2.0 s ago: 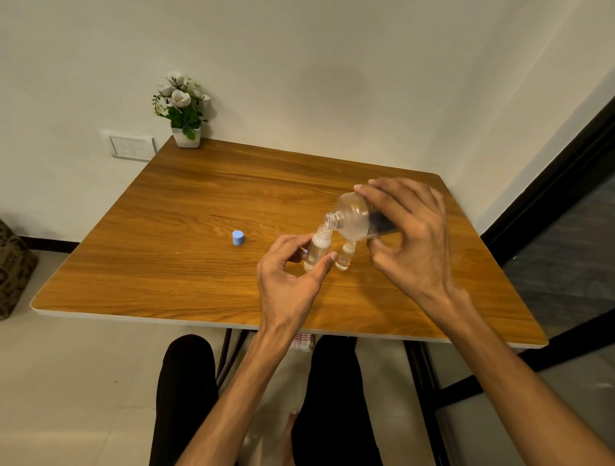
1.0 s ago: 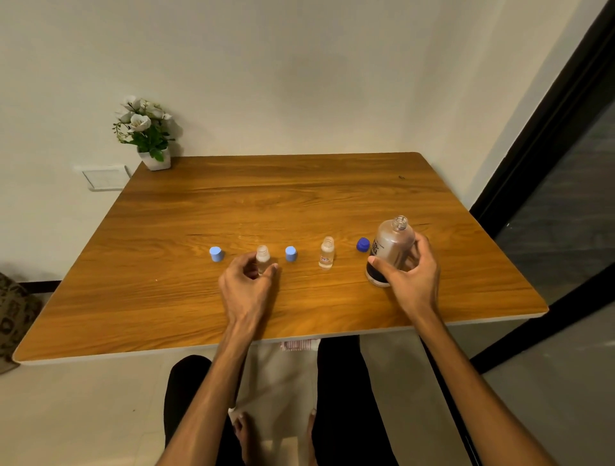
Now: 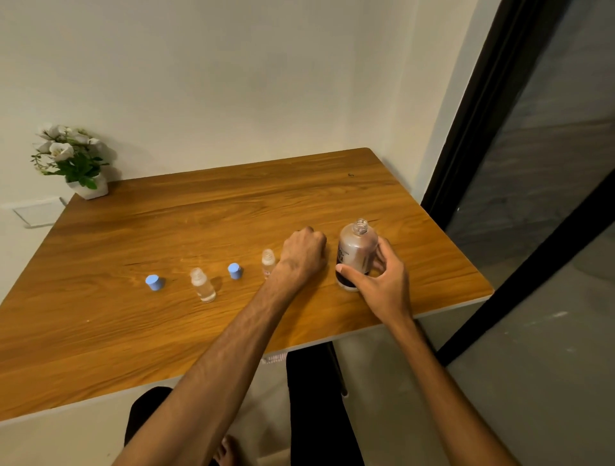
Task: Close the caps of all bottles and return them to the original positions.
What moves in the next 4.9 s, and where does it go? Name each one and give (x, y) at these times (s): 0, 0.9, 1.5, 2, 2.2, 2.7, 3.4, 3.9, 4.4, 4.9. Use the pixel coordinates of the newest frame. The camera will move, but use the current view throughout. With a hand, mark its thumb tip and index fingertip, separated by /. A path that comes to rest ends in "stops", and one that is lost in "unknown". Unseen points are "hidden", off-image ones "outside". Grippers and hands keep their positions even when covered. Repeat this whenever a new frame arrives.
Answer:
small clear bottle: (269, 263) (269, 263) (269, 263) (269, 263) (269, 263) (269, 263) (269, 263) (269, 263) (271, 264) (283, 272)
light blue cap: (234, 271) (234, 271) (234, 271) (234, 271) (234, 271) (234, 271) (234, 271) (248, 266) (261, 262) (277, 256)
left hand: (320, 246)/(317, 244) (379, 219)/(359, 219) (371, 227)/(376, 218) (365, 223)/(361, 216) (377, 217)/(364, 216) (363, 221)/(362, 212) (340, 239)/(344, 203) (261, 268)/(271, 245) (254, 266)/(241, 260) (283, 259)/(276, 256)
right hand: (337, 268)/(361, 234) (339, 268)/(362, 231) (339, 267)/(363, 229) (341, 270)/(362, 229) (342, 269)/(363, 230) (337, 271)/(362, 231) (338, 275)/(374, 235) (316, 279)/(321, 262) (259, 276)/(273, 250) (275, 278)/(283, 261)

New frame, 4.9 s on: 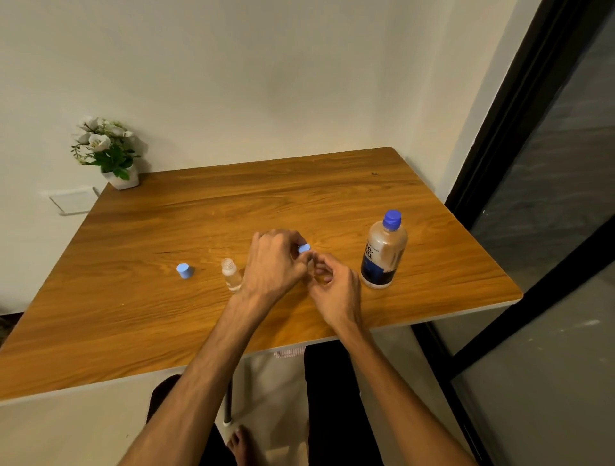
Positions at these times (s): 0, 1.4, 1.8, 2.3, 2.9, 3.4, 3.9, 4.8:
small clear bottle: (232, 275) (232, 275) (232, 275) (232, 275) (232, 275) (229, 275) (234, 283) (237, 287)
light blue cap: (184, 271) (184, 271) (184, 271) (184, 271) (184, 271) (184, 272) (226, 266) (226, 273)
left hand: (311, 253)/(303, 250) (318, 259)/(314, 259) (314, 259)/(313, 259) (319, 268)/(322, 263) (228, 257)/(235, 245) (192, 272)/(180, 265) (232, 271)/(221, 268) (224, 278)/(235, 270)
right hand: (301, 272)/(309, 255) (304, 274)/(309, 263) (304, 277)/(307, 262) (309, 282)/(309, 268) (288, 266)/(293, 254) (215, 288)/(229, 265) (222, 290)/(233, 270) (229, 289)/(236, 280)

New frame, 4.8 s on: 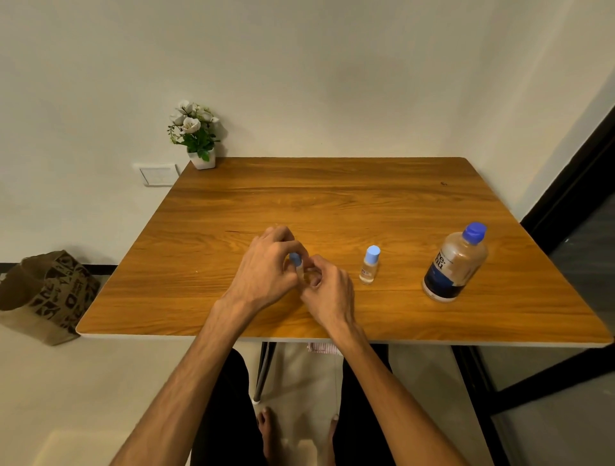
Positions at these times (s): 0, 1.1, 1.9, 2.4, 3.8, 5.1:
large clear sanitizer bottle: (455, 264) (455, 264) (423, 190) (261, 137) (243, 132) (243, 132)
dark blue cap: (474, 232) (474, 232) (440, 152) (255, 99) (242, 98) (242, 98)
small clear bottle: (301, 275) (297, 271) (297, 271) (297, 271) (297, 271) (273, 141)
small clear bottle: (369, 268) (369, 268) (369, 268) (369, 268) (369, 268) (285, 139)
light blue cap: (295, 259) (296, 257) (296, 257) (296, 257) (296, 257) (272, 129)
light blue cap: (372, 254) (372, 254) (372, 254) (372, 254) (372, 254) (284, 127)
left hand: (293, 263)/(303, 258) (380, 261)/(378, 244) (421, 208)/(405, 182) (265, 144)/(251, 132) (304, 239)/(290, 216) (276, 148)/(272, 150)
right hand: (294, 275)/(300, 268) (403, 277)/(407, 268) (402, 194)/(426, 173) (249, 134)/(268, 126) (361, 226)/(370, 203) (280, 146)/(284, 145)

